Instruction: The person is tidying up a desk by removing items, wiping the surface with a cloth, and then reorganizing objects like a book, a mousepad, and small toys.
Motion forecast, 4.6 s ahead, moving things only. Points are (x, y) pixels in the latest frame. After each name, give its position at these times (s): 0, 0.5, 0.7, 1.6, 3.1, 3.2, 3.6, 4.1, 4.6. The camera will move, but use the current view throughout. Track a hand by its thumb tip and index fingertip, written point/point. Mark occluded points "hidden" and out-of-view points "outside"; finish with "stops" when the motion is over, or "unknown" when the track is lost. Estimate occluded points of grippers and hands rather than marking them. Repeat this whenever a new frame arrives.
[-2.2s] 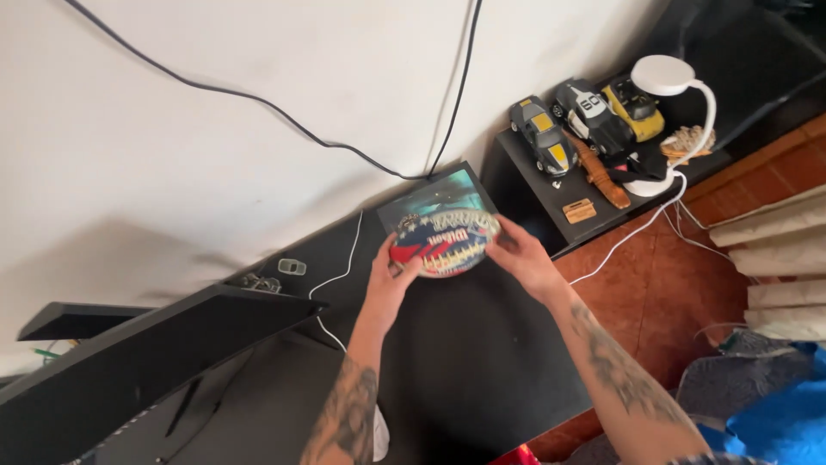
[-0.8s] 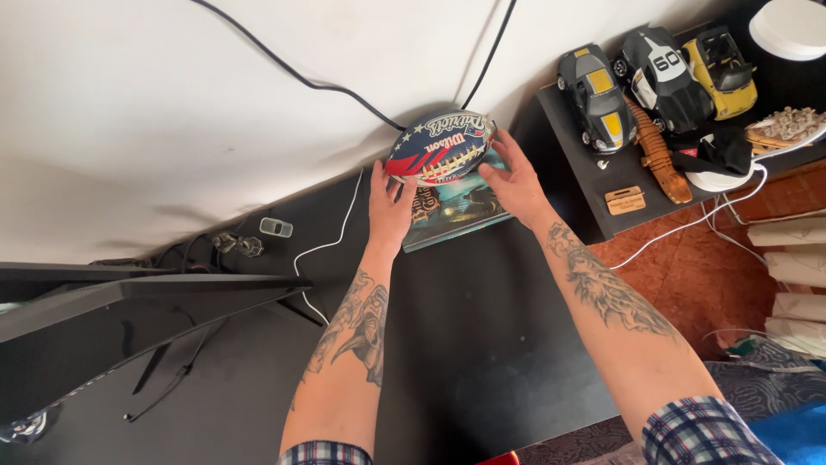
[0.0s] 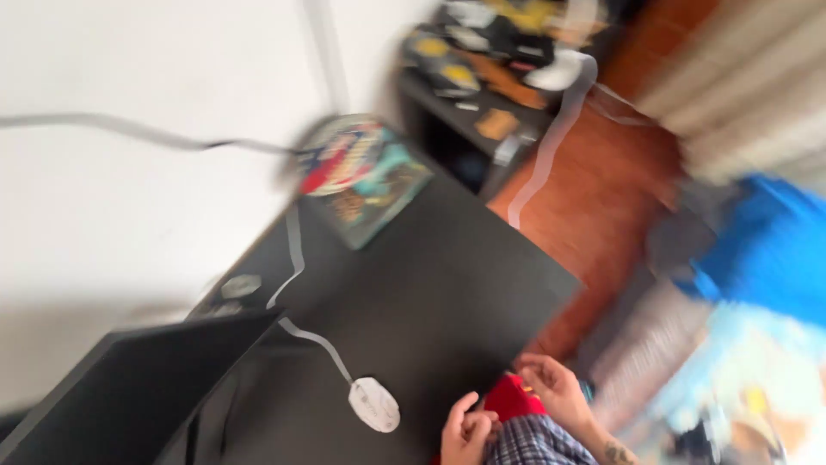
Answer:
left hand: (484, 415)/(475, 393) outside outside outside outside outside outside outside outside
right hand: (524, 371)/(520, 359) outside outside outside outside outside outside outside outside

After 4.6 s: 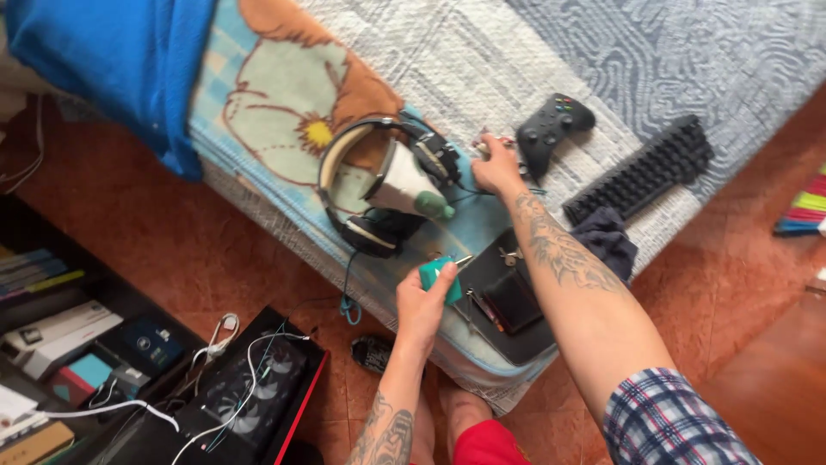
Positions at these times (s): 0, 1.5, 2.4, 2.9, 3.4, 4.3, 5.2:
small teal box: (440, 278) outside outside outside outside outside outside
small toy figurine: (488, 145) outside outside outside outside outside outside
left hand: (455, 264)/(448, 273) outside outside outside outside outside outside
right hand: (472, 162)/(478, 138) outside outside outside outside outside outside

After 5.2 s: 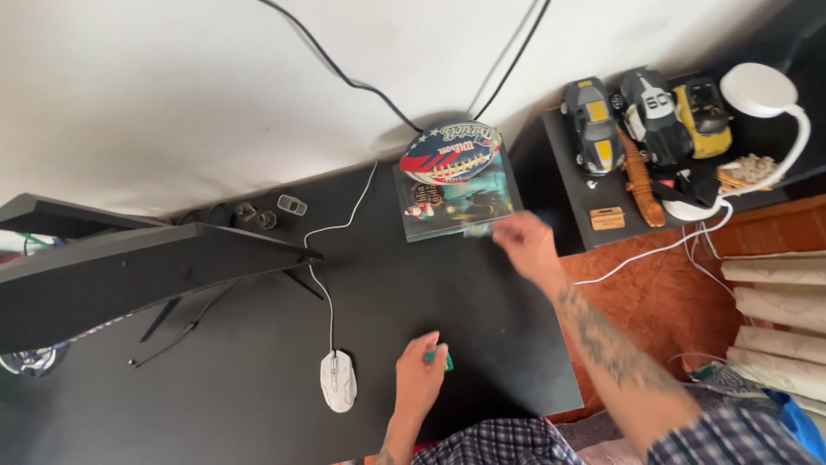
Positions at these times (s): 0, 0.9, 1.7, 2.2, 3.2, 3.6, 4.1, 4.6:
blue and green keychain: (478, 231) (485, 177) (474, 181) stops
small teal box: (439, 358) (436, 356) (441, 319) (481, 255) (437, 197) (382, 190) (377, 212) (393, 190)
left hand: (441, 348)/(438, 334) (436, 375)/(425, 339) (460, 334)/(439, 325) (459, 367)/(448, 346) (434, 382)/(427, 371) (421, 381)/(416, 370) (375, 230)/(362, 203) (385, 200)/(384, 183)
right hand: (496, 235)/(494, 226) (489, 180)/(487, 171) (466, 330)/(459, 310) (489, 265)/(489, 243) (447, 206)/(444, 187) (400, 195)/(392, 177) (399, 215)/(384, 198) (458, 303)/(464, 283)

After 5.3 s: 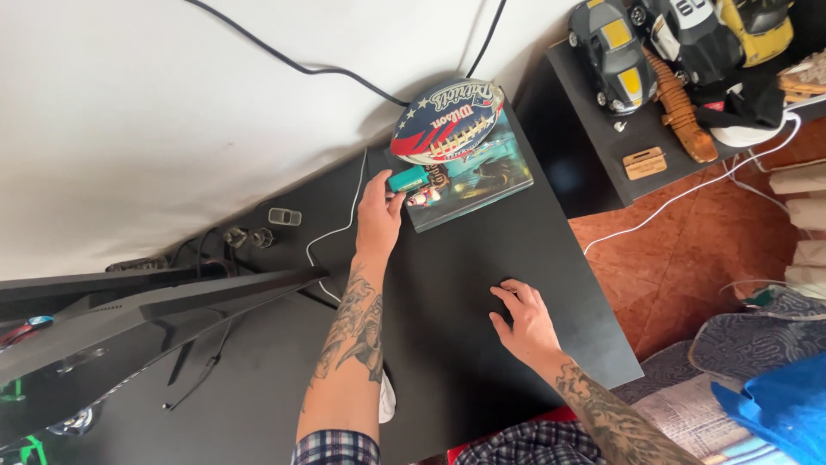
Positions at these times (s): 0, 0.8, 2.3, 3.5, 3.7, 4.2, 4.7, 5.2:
silver keys: hidden hidden outside outside outside (547, 462) (497, 304) (498, 226)
left hand: (400, 195)/(387, 172) (518, 454)/(512, 422) outside outside outside outside (436, 411)/(437, 383) (479, 333)/(466, 302)
right hand: (493, 316)/(494, 292) (527, 453)/(520, 413) outside outside outside outside (503, 311)/(511, 303) (506, 228)/(511, 222)

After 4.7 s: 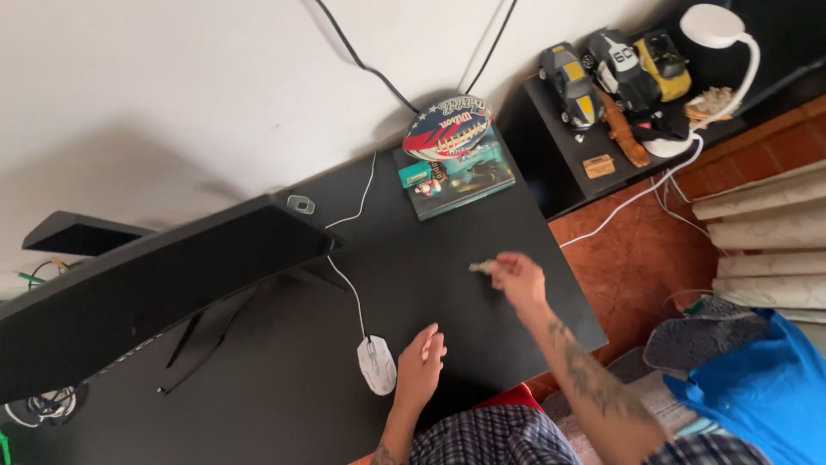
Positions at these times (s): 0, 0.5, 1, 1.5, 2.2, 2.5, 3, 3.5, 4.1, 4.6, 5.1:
silver keys: (483, 267) (481, 207) (483, 215) stops
left hand: (439, 337)/(436, 325) (472, 277)/(460, 256) (492, 284)/(479, 263) (502, 404)/(508, 374) outside outside outside outside outside outside outside
right hand: (491, 264)/(496, 259) (490, 201)/(494, 198) (517, 228)/(515, 225) (500, 441)/(511, 428) outside outside outside outside outside outside outside

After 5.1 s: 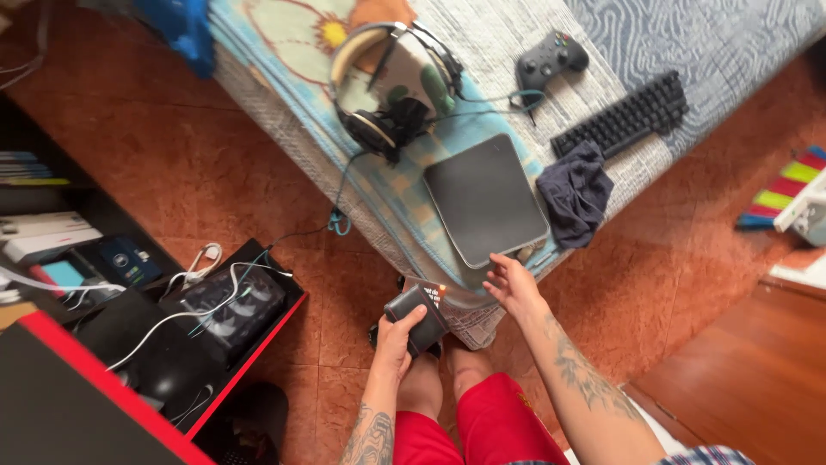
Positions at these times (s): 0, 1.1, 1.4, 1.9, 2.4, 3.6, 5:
black wallet: (416, 319) outside outside outside outside outside outside
red printed card: (430, 293) outside outside outside outside outside outside
mousepad with purple artwork and black back: (485, 200) outside outside outside outside outside outside
left hand: (429, 305)/(420, 304) outside outside outside outside outside outside
right hand: (491, 257)/(496, 264) outside outside outside outside outside outside

